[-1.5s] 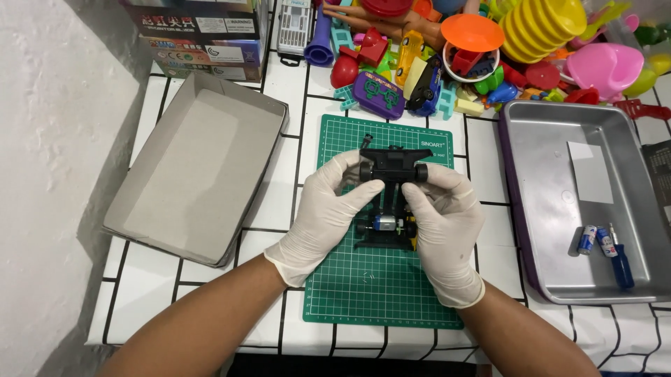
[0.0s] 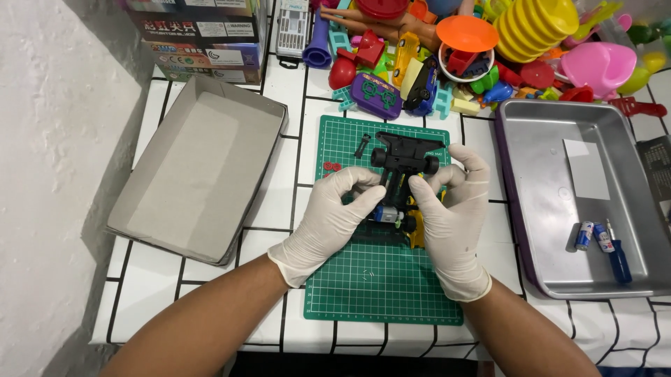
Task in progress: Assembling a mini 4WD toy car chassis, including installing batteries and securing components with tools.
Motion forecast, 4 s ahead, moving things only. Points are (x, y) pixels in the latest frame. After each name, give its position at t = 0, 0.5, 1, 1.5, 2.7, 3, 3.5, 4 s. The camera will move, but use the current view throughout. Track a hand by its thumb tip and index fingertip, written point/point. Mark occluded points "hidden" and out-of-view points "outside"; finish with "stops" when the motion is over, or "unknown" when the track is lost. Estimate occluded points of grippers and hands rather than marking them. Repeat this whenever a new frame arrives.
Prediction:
black mini 4WD car chassis: (396, 190) (397, 190) (391, 193) (388, 196) (386, 200) (385, 197) (385, 200) (386, 203)
left hand: (391, 189)/(386, 185) (390, 190)/(386, 186) (387, 192)/(382, 192) (385, 195)/(380, 193) (382, 193)/(379, 196) (376, 188)/(373, 192) (379, 191)/(376, 193) (382, 197)/(380, 198)
right hand: (411, 178)/(452, 151) (412, 179)/(458, 146) (391, 188)/(409, 142) (399, 184)/(409, 147) (400, 185)/(402, 148) (408, 185)/(403, 168) (400, 184)/(402, 163) (401, 187)/(402, 153)

